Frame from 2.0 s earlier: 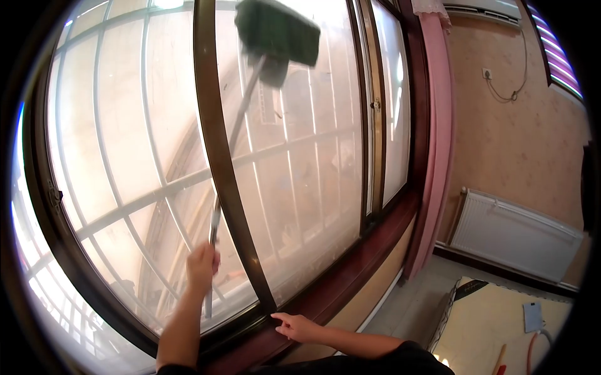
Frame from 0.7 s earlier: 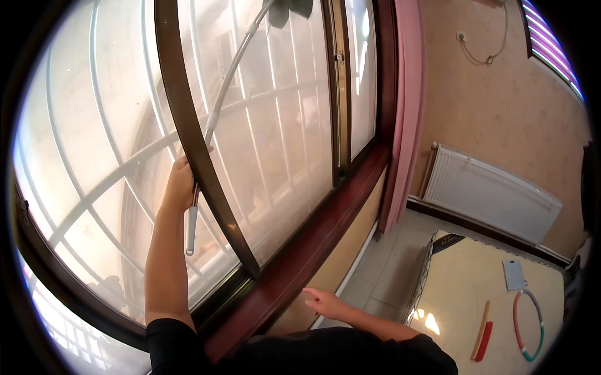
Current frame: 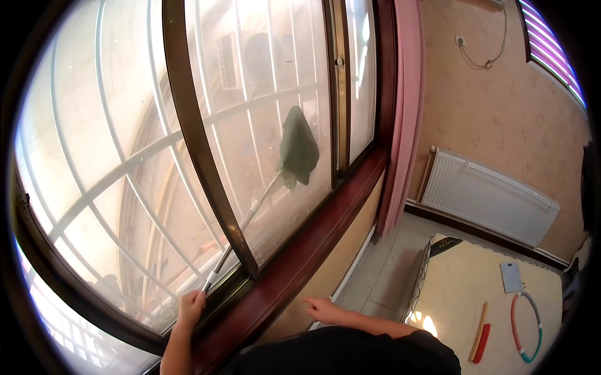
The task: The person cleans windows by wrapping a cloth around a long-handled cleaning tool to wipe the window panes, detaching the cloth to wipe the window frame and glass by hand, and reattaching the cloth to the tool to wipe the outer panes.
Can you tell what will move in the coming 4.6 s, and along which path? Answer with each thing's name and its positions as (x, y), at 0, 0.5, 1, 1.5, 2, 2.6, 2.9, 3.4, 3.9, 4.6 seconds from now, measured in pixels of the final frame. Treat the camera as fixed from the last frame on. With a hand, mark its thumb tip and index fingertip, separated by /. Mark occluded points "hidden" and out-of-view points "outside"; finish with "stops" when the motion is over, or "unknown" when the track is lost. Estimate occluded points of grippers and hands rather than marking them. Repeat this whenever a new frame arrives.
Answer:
long-handled flat mop with grey pad: (252, 212) (253, 139) (256, 198) (233, 125) (234, 127) (231, 117) (202, 77) (203, 55) (229, 147) (256, 247)
green cloth: (299, 147) (304, 57) (306, 124) (272, 33) (275, 34) (274, 24) outside (279, 24) (290, 66) (310, 179)
left hand: (203, 292)/(203, 300) (214, 222)/(221, 234) (213, 268)/(220, 275) (201, 227)/(211, 231) (199, 226)/(210, 230) (199, 259)/(203, 257) (172, 182)/(185, 185) (173, 130)/(184, 141) (194, 273)/(189, 276) (205, 317)/(196, 318)
right hand: (306, 310)/(302, 300) (315, 304)/(311, 295) (314, 303)/(310, 295) (270, 306)/(265, 294) (194, 306)/(196, 303) (202, 303)/(200, 295) (233, 308)/(224, 294) (265, 305)/(259, 297) (277, 317)/(270, 311) (299, 321)/(293, 315)

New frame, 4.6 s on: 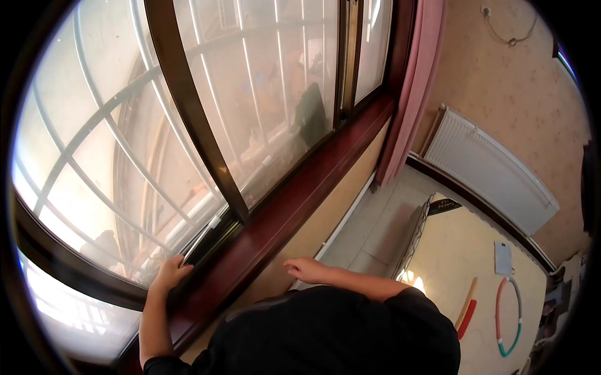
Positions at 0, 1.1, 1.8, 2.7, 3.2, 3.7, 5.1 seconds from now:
long-handled flat mop with grey pad: (246, 187) (255, 188) (247, 198) (241, 200) (237, 194) (233, 198) (207, 156)
green cloth: (311, 114) (331, 118) (328, 126) (303, 126) (311, 115) (302, 121) (280, 60)
sliding window sash with bronze frame: (263, 70) (263, 70) (222, 96) (234, 106) (292, 73) (301, 62) (319, 10)
left hand: (191, 267)/(182, 268) (210, 246)/(199, 250) (201, 258)/(192, 258) (190, 269)/(182, 268) (183, 275)/(173, 278) (175, 289)/(167, 292) (187, 284)/(182, 287)
right hand: (289, 272)/(283, 265) (298, 263)/(295, 259) (185, 215)/(192, 170) (188, 203)/(193, 162) (243, 158)/(254, 117) (249, 153)/(260, 115) (272, 135)/(285, 107)

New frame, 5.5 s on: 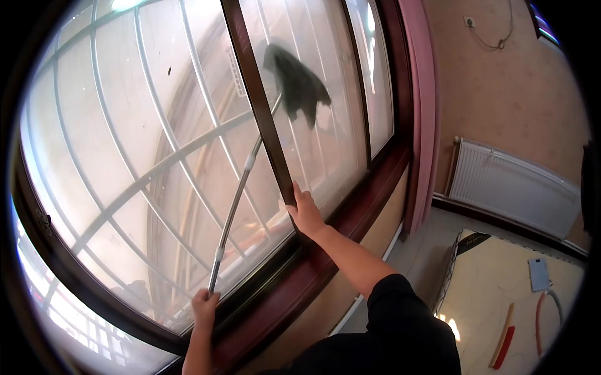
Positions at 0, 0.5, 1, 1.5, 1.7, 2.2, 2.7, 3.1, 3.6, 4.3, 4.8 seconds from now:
long-handled flat mop with grey pad: (244, 178) (240, 214) (286, 231) (280, 248) (270, 258) (251, 274) (245, 284) (245, 293) (237, 320) (240, 323) (236, 331)
green cloth: (298, 84) (285, 120) (340, 153) (335, 179) (327, 188) (315, 205) (294, 229) (292, 218) (285, 242) (286, 250) (278, 259)
sliding window sash with bronze frame: (312, 98) (311, 97) (319, 128) (315, 140) (314, 138) (321, 136) (302, 159) (282, 152) (277, 137) (335, 104) (351, 100)
left hand: (216, 295)/(212, 300) (223, 324)/(216, 329) (250, 292)/(241, 294) (227, 318)/(218, 318) (212, 331)/(202, 331) (183, 354)/(181, 356) (172, 373)/(164, 372) outside outside outside outside
right hand: (289, 207)/(297, 181) (289, 207)/(297, 182) (285, 211)/(297, 183) (285, 210)/(297, 183) (285, 211)/(297, 183) (285, 210)/(298, 183) (285, 208)/(296, 182) (285, 209)/(295, 183) (288, 203)/(300, 180) (331, 166)/(340, 147) (350, 149)/(358, 135)

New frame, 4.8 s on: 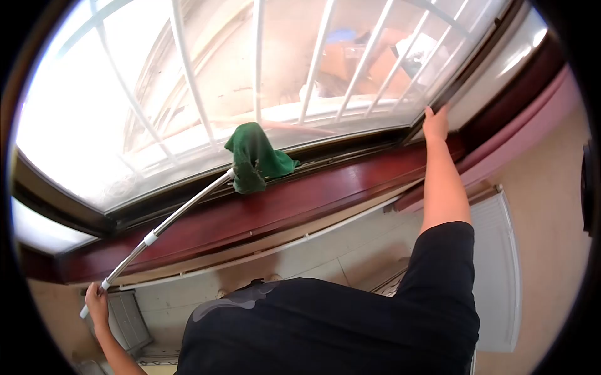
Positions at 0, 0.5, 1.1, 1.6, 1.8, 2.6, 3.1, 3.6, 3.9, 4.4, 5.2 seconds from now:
long-handled flat mop with grey pad: (164, 226) (164, 223) (169, 217) (165, 231) (174, 249) (131, 209) (73, 197) (75, 208) (87, 214) (100, 217) (112, 224)
green cloth: (255, 157) (266, 154) (255, 159) (282, 139) (311, 140) (277, 185) (214, 207) (224, 199) (224, 199) (223, 201) (234, 210)
left hand: (102, 292)/(97, 293) (110, 275)/(105, 270) (118, 261)/(112, 251) (110, 271)/(107, 270) (114, 281)/(110, 280) (122, 306)/(121, 312) (120, 298)/(119, 302) (128, 304)/(127, 307) (130, 307)/(130, 313) stops
right hand: (428, 108)/(448, 103) (365, 128)/(369, 128) (267, 163)/(265, 168) (316, 74)/(313, 78) (338, 71)/(336, 75) (274, 169)/(295, 162) (214, 199)/(226, 185) (335, 159)/(344, 158) (334, 158)/(340, 156) (232, 210)/(220, 193) (230, 212)/(236, 206)

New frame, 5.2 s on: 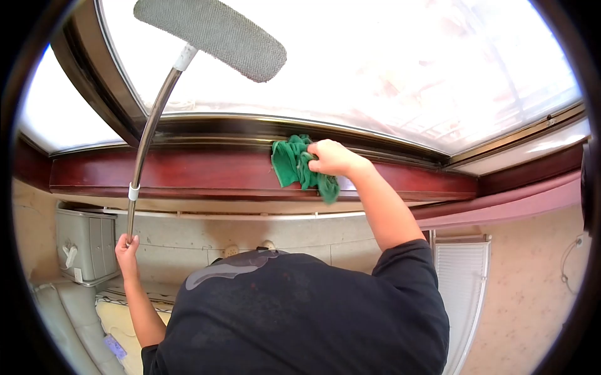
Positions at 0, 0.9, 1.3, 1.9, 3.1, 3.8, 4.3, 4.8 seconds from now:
long-handled flat mop with grey pad: (148, 131) (142, 124) (151, 123) (156, 129) (55, 194) (103, 160) (124, 153) (71, 198)
green cloth: (300, 165) (271, 152) (290, 169) (392, 161) (174, 143) (394, 160) (419, 165) (317, 146)
left hand: (136, 237)/(131, 246) (135, 235)/(129, 242) (134, 236)/(129, 242) (135, 236)/(129, 243) (119, 279)/(118, 280) (188, 258)/(187, 260) (205, 274)/(203, 277) (168, 292)/(166, 293)
right hand: (315, 164)/(318, 161) (262, 177)/(254, 160) (306, 193)/(306, 175) (399, 160)/(407, 152) (174, 148)/(167, 132) (409, 163)/(407, 152) (423, 169)/(425, 155) (331, 157)/(319, 141)

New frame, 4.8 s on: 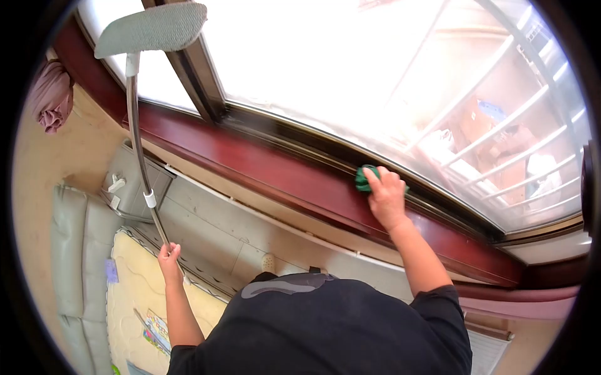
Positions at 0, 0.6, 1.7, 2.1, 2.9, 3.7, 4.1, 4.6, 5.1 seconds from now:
long-handled flat mop with grey pad: (134, 136) (114, 155) (221, 119) (215, 126) (315, 198) (166, 196) (111, 205) (123, 240) (143, 213)
green cloth: (369, 179) (241, 125) (478, 243) (487, 285) (276, 219) (215, 208) (198, 176) (161, 163) (164, 126)
left hand: (178, 247)/(176, 247) (154, 255)/(152, 256) (220, 236)/(217, 238) (223, 240)/(220, 242) (239, 249)/(235, 249) (187, 217)/(183, 212) (130, 202)/(129, 203) (125, 234)/(128, 235) (141, 215)/(140, 214)
right hand: (375, 192)/(366, 171) (226, 137)/(222, 131) (469, 253)/(469, 244) (486, 279)/(487, 278) (267, 220)/(251, 194) (205, 200)/(204, 193) (194, 166)/(195, 157) (161, 151)/(166, 145) (163, 112)/(172, 107)

